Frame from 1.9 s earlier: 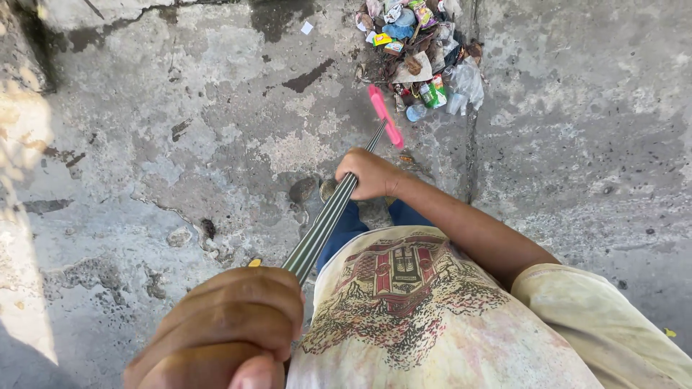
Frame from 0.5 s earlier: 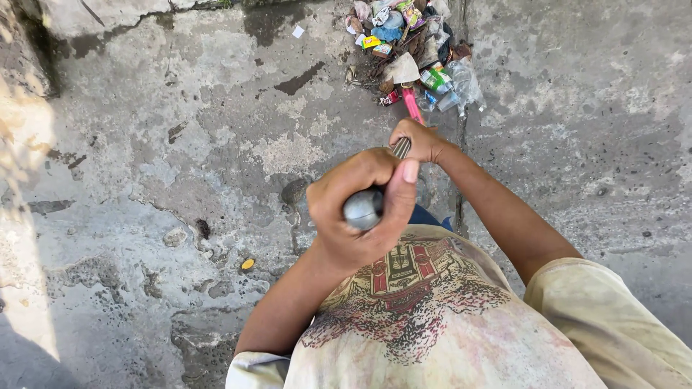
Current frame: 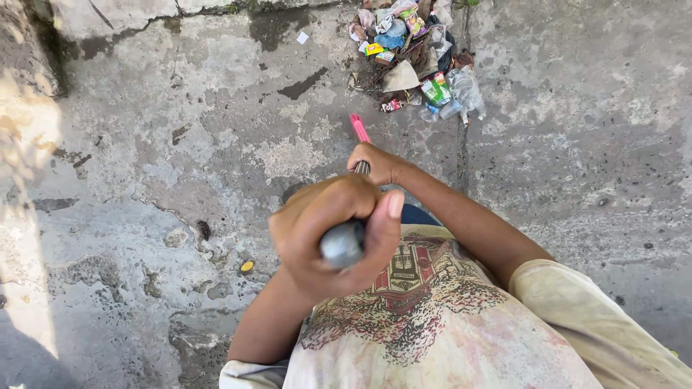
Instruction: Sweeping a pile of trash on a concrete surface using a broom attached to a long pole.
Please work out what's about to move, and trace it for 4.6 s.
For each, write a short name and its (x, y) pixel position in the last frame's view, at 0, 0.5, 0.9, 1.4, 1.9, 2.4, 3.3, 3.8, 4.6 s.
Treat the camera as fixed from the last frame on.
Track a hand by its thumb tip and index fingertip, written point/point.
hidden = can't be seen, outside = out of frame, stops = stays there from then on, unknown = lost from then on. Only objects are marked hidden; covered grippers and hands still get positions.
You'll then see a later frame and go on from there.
pink broom with long striped pole: (362, 168) (426, 133) (425, 127) (322, 150) (356, 122) (387, 127) (326, 124) (301, 136) (314, 141)
pile of wrappers, plastic and leaves: (413, 58) (432, 57) (457, 46) (461, 37) (426, 53) (435, 44) (417, 25) stops
left hand: (394, 192)/(365, 218) (425, 149)/(406, 163) (349, 186)/(340, 206) (246, 280)/(224, 301) (362, 145)/(337, 154) (364, 156)/(341, 164) (348, 136)/(322, 151) (215, 213)/(190, 252) (251, 221)/(222, 244)
right hand: (354, 183)/(355, 173) (417, 142)/(430, 137) (416, 130)/(420, 125) (320, 155)/(319, 153) (346, 135)/(356, 130) (384, 131)/(392, 128) (321, 131)/(331, 130) (303, 140)/(314, 138) (316, 144)/(318, 143)

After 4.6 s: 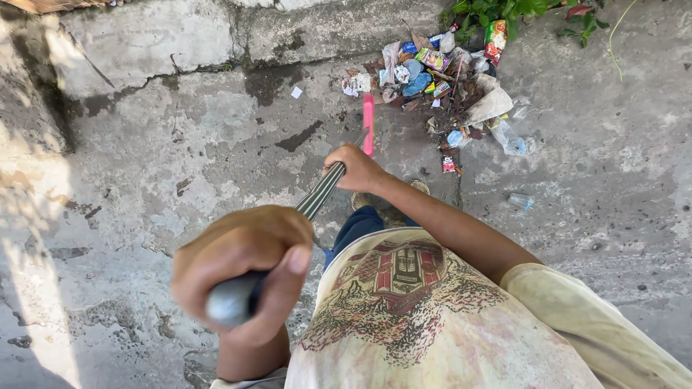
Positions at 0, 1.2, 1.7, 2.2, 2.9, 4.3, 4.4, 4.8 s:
pink broom with long striped pole: (334, 174) (395, 159) (428, 161) (387, 176) (233, 163) (210, 168) (202, 165) (283, 142)
pile of wrappers, plastic and leaves: (447, 86) (453, 92) (455, 89) (446, 95) (333, 118) (333, 118) (333, 118) (342, 116)
left hand: (303, 245)/(277, 266) (373, 185)/(353, 199) (415, 201)/(391, 211) (268, 314)/(250, 326) (213, 225)/(180, 244) (17, 283)/outside (37, 278)/outside (230, 190)/(202, 198)
right hand: (329, 177)/(331, 175) (391, 163)/(396, 161) (420, 161)/(426, 159) (379, 171)/(386, 171) (242, 165)/(258, 165) (240, 160)/(251, 165) (229, 156)/(242, 163) (292, 137)/(303, 143)

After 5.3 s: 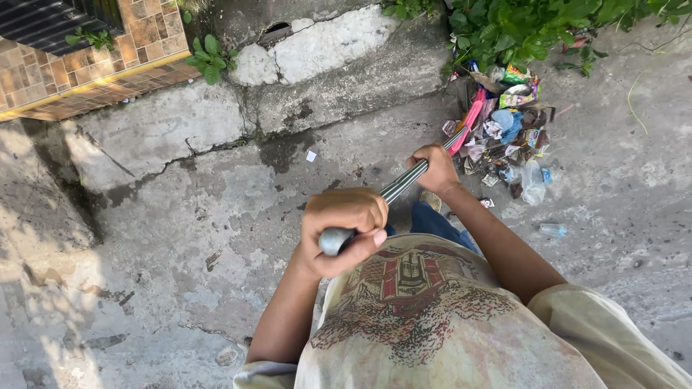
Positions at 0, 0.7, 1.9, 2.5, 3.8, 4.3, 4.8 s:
pink broom with long striped pole: (417, 169) (381, 179) (371, 164) (401, 131) (429, 168) (391, 200) (394, 181)
pile of wrappers, plastic and leaves: (505, 130) (470, 126) (470, 126) (451, 99) (501, 113) (502, 128) (502, 128)
left hand: (381, 228)/(358, 236) (377, 237)/(350, 244) (313, 262)/(297, 270) (367, 191)/(352, 178) (394, 211)/(377, 222) (362, 316)/(342, 324) (373, 207)/(360, 216)
right hand: (410, 163)/(417, 166) (374, 178)/(383, 180) (363, 161)/(374, 164) (396, 131)/(402, 133) (419, 170)/(422, 168) (377, 198)/(384, 198) (393, 183)/(399, 181)

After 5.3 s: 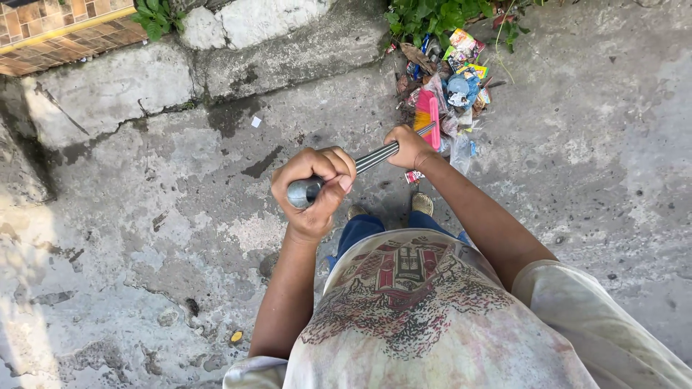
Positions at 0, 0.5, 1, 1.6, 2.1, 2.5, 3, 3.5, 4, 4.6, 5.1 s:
pink broom with long striped pole: (388, 149) (394, 154) (370, 150) (337, 162) (356, 155) (361, 148) (345, 162) (406, 149) (338, 190) (345, 186) (330, 219)
pile of wrappers, plastic and leaves: (452, 92) (462, 80) (427, 85) (427, 85) (427, 85) (427, 85) (427, 85) (455, 80) (435, 98) stops
left hand: (349, 177)/(334, 185) (325, 224)/(315, 239) (359, 169)/(344, 178) (287, 231)/(272, 248) (290, 221)/(276, 231) (319, 175)/(308, 184) (329, 195)/(318, 204) (359, 183)/(347, 192) (213, 325)/(197, 337) (298, 237)/(286, 249) (304, 278)/(288, 290)
right hand: (390, 155)/(391, 152) (389, 153)/(396, 154) (363, 157)/(374, 156) (334, 164)/(345, 164) (356, 154)/(367, 155) (362, 157)/(369, 156) (342, 169)/(346, 163) (410, 151)/(413, 150) (343, 186)/(350, 184) (355, 184)/(364, 180) (331, 222)/(345, 221)

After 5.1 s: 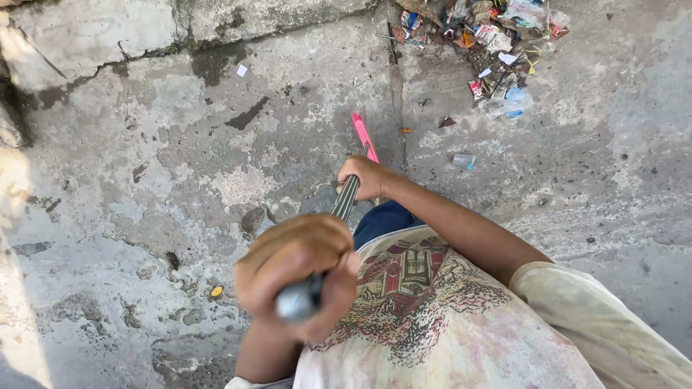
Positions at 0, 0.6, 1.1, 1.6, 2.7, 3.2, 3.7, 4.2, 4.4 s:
pink broom with long striped pole: (350, 186) (390, 166) (416, 176) (422, 177) (365, 190) (265, 214) (333, 155) (413, 132) (390, 137)
pile of wrappers, plastic and leaves: (492, 41) (492, 41) (492, 41) (492, 41) (361, 105) (229, 172) (327, 95) (421, 41) (413, 32)
left hand: (350, 250)/(332, 263) (368, 285)/(346, 307) (435, 230)/(421, 244) (442, 367)/(420, 388) (288, 281)/(283, 296) (203, 341)/(177, 360) (266, 203)/(257, 217) (349, 180)/(335, 192) (297, 223)/(282, 231)
right hand: (339, 191)/(355, 190) (373, 163)/(385, 161) (401, 175)/(413, 171) (399, 170)/(412, 167) (388, 180)/(384, 173) (287, 198)/(301, 196) (356, 153)/(358, 148) (426, 133)/(426, 129) (397, 134)/(406, 137)

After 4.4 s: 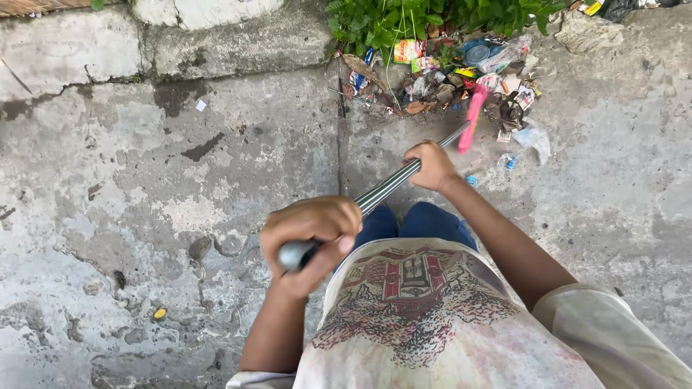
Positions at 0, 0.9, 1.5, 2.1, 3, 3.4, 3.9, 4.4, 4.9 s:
pink broom with long striped pole: (411, 168) (362, 109) (275, 110) (310, 115) (341, 117) (323, 116) (381, 98) (274, 144) (312, 131)
pile of wrappers, plastic and leaves: (470, 78) (445, 89) (381, 82) (366, 78) (409, 72) (415, 74) (431, 62) (336, 56) (354, 69)
left hand: (350, 238)/(331, 246) (341, 131)/(323, 138) (310, 164)/(290, 162) (234, 168)/(222, 178) (292, 182)/(273, 190) (348, 139)/(325, 136) (349, 134)/(325, 138) (250, 194)/(228, 207) (230, 152)/(217, 168)
right hand: (403, 166)/(411, 170) (355, 119)/(366, 118) (283, 124)/(291, 117) (312, 114)/(329, 116) (343, 117)/(357, 119) (319, 119)/(329, 118) (378, 100)/(390, 105) (278, 152)/(291, 154) (322, 141)/(330, 139)

